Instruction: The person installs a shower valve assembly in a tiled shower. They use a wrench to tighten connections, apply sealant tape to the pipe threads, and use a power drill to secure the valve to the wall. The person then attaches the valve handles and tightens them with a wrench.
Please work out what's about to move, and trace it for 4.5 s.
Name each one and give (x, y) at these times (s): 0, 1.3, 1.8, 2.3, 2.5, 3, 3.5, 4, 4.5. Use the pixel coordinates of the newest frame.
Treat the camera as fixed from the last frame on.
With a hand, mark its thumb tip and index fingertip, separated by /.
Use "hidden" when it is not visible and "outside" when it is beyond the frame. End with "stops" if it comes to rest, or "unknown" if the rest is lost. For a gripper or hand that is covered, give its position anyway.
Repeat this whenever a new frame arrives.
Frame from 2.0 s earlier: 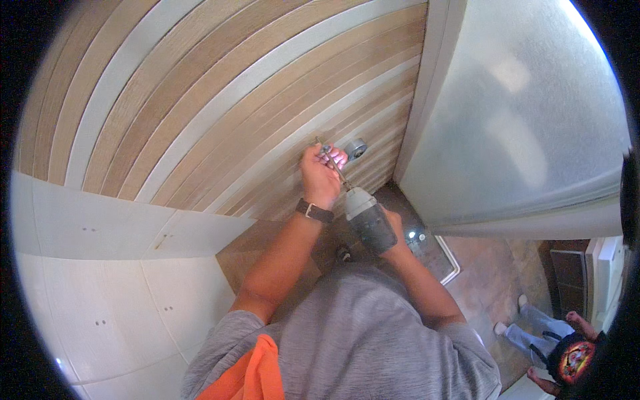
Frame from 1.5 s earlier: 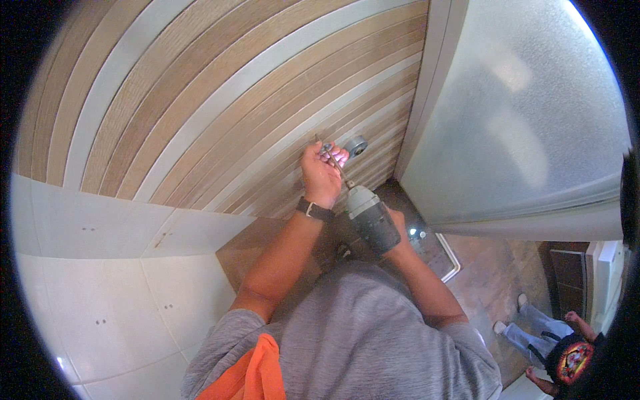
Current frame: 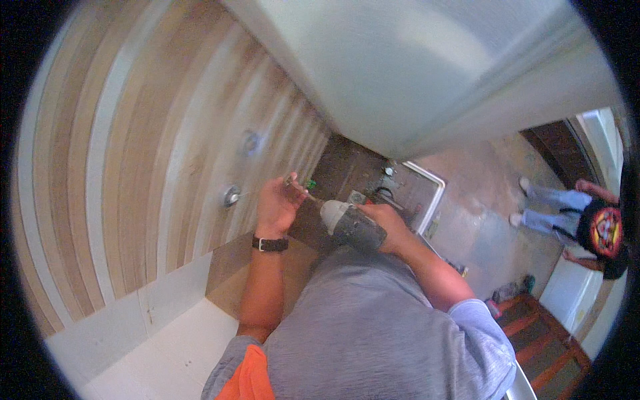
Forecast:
gray and black cordless drill: (354, 226) (446, 257) (452, 251) (461, 215) (457, 223) (454, 231) stops
small chrome valve handle: (291, 182) (380, 179) (347, 201) (361, 173) (365, 174) (361, 175) (371, 180) (370, 176) (417, 177)
chrome shower valve body: (388, 171) (388, 171) (388, 171) (388, 171) (388, 171) (388, 171) (388, 171) (392, 170) (436, 189)
left hand: (277, 177)/(290, 176) (376, 174)/(382, 173) (344, 194)/(350, 198) (359, 167)/(363, 172) (362, 168)/(366, 172) (357, 169)/(360, 173) (371, 174)/(373, 176) (368, 172)/(369, 174) (415, 173)/(416, 176)
right hand: (354, 232)/(347, 210) (406, 246)/(410, 230) (422, 230)/(435, 223) (463, 209)/(462, 215) (462, 221)/(461, 225) (461, 232)/(457, 238) (426, 196)/(430, 198) (388, 174)/(392, 168) (448, 197)/(443, 191)

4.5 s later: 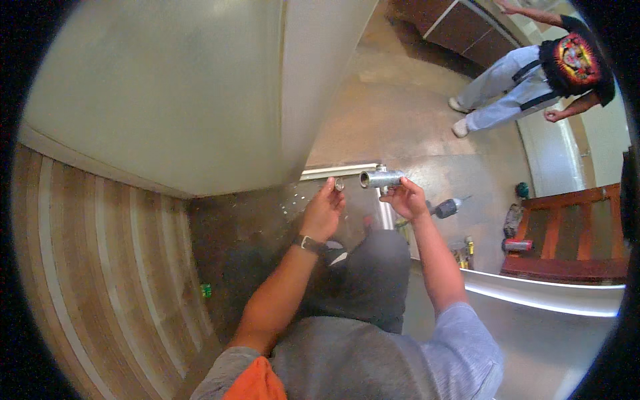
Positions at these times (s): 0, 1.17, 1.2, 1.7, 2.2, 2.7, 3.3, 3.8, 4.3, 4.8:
small chrome valve handle: (338, 185) (384, 176) (385, 177) (391, 162) (393, 165) (400, 177) (399, 181) (385, 165) (377, 159) (371, 161)
chrome shower valve body: (382, 179) (407, 184) (409, 185) (414, 174) (412, 176) (417, 187) (412, 185) (404, 174) (407, 170) (399, 169)
left hand: (329, 181)/(335, 184) (385, 174)/(385, 175) (386, 174)/(385, 177) (388, 156)/(388, 160) (394, 165)/(388, 162) (405, 181)/(401, 174) (398, 185)/(388, 166) (385, 168)/(359, 145) (375, 162)/(353, 143) (361, 161)/(367, 160)
right hand: (406, 178)/(393, 175) (427, 181)/(419, 189) (428, 182)/(420, 191) (431, 178)/(426, 184) (431, 179)/(426, 184) (433, 189)/(426, 199) (429, 188)/(420, 190) (424, 179)/(415, 185) (427, 178)/(418, 179) (421, 173)/(412, 180)

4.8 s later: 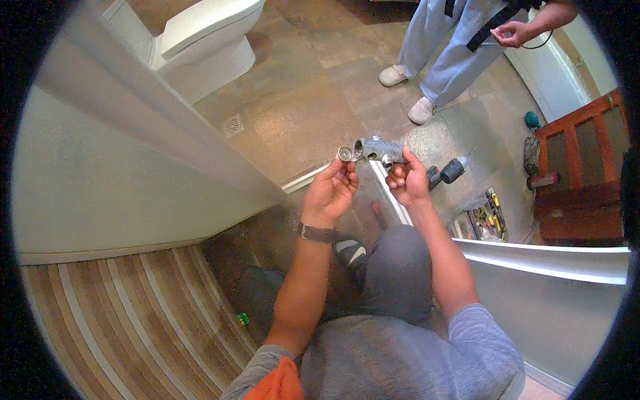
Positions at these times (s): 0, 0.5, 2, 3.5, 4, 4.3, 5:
small chrome valve handle: (345, 154) (345, 156) (348, 150) (410, 108) (436, 99) (448, 83) (365, 152)
chrome shower valve body: (380, 151) (378, 154) (380, 152) (418, 131) (439, 124) (446, 113) hidden
left hand: (334, 158)/(340, 155) (341, 155)/(317, 147) (349, 149)/(331, 132) (413, 110)/(413, 106) (434, 96)/(435, 98) (449, 79)/(448, 81) (377, 149)/(371, 140)
right hand: (407, 146)/(400, 157) (406, 146)/(398, 160) (409, 151)/(390, 153) (432, 145)/(416, 143) (448, 137)/(432, 132) (454, 127)/(439, 120) (456, 105)/(430, 94)

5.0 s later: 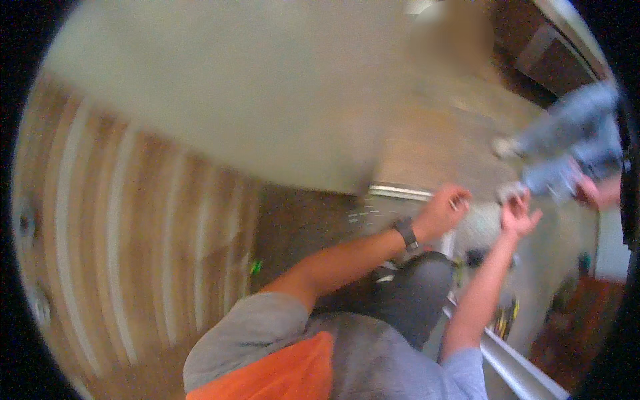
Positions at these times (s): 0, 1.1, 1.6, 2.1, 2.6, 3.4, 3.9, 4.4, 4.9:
left hand: (466, 207)/(466, 196) (242, 257)/(242, 257) (236, 265)/(238, 270) (246, 282)/(246, 289) (265, 269)/(265, 269) (206, 314)/(204, 315) unknown
right hand: (540, 210)/(526, 187) (482, 185)/(479, 192) (408, 258)/(410, 261) (433, 231)/(432, 231) (533, 150)/(534, 138) (397, 204)/(393, 195) (442, 241)/(441, 238) (345, 263)/(343, 238) unknown

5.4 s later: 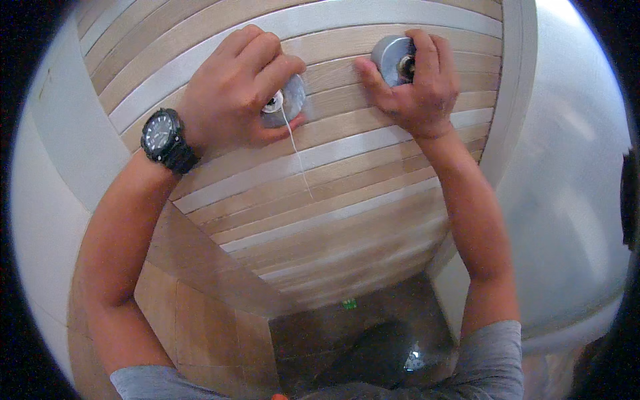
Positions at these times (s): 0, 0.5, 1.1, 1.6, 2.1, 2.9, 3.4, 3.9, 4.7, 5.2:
round chrome flange cover: (396, 60) (388, 71) (401, 61) (382, 59) (399, 84) (420, 144) (407, 141) (406, 104) (413, 103) (407, 110)
round chrome flange cover: (282, 100) (272, 90) (274, 101) (268, 87) (278, 122) (313, 166) (293, 152) (293, 149) (296, 124) (305, 174)
left hand: (288, 108)/(298, 68) (302, 86)/(269, 57) (267, 112)/(293, 70) (304, 81)/(255, 60) (235, 135)/(242, 159) (323, 134)/(328, 162) (310, 125)/(313, 166) (259, 145)/(320, 127) (256, 124)/(340, 115) (335, 183)/(363, 184)
right hand: (359, 60)/(406, 36) (377, 91)/(375, 43) (352, 52)/(412, 41) (403, 93)/(366, 63) (427, 50)/(389, 125) (412, 116)/(425, 140) (438, 131)/(389, 153) (394, 88)/(433, 92) (419, 90)/(452, 93) (400, 89)/(428, 105)

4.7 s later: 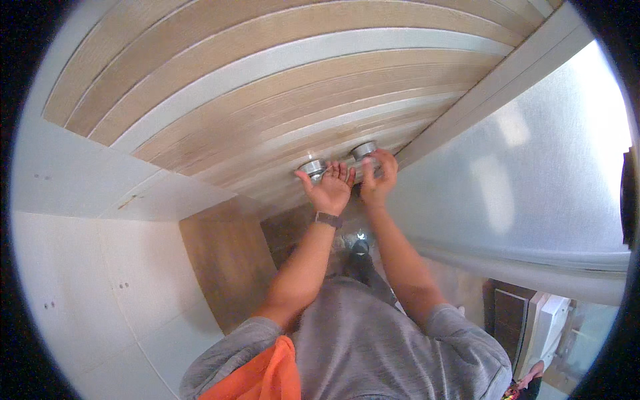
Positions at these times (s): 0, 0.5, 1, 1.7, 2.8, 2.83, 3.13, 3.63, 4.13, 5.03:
round chrome flange cover: (364, 151) (361, 151) (355, 152) (362, 151) (365, 158) (366, 157) (361, 170) (369, 200) (388, 224) (384, 223)
round chrome flange cover: (313, 168) (306, 167) (304, 169) (307, 168) (309, 172) (309, 172) (310, 170) (311, 170) (291, 170) (298, 177)
left hand: (296, 170)/(332, 164) (322, 173)/(335, 173) (308, 158)/(306, 163) (309, 160)/(305, 163) (300, 181)/(310, 178) (302, 180)/(304, 180) (294, 169)/(313, 166) (306, 165)/(296, 167) (298, 181)/(285, 182) (276, 175)/(295, 169)
right hand: (367, 157)/(384, 150) (360, 150)/(372, 145) (372, 146)/(350, 155) (370, 148)/(355, 153) (357, 165)/(378, 151) (358, 165)/(379, 152) (373, 164)/(370, 163) (372, 187)/(366, 189) (397, 215)/(385, 216) (391, 211)/(380, 215)

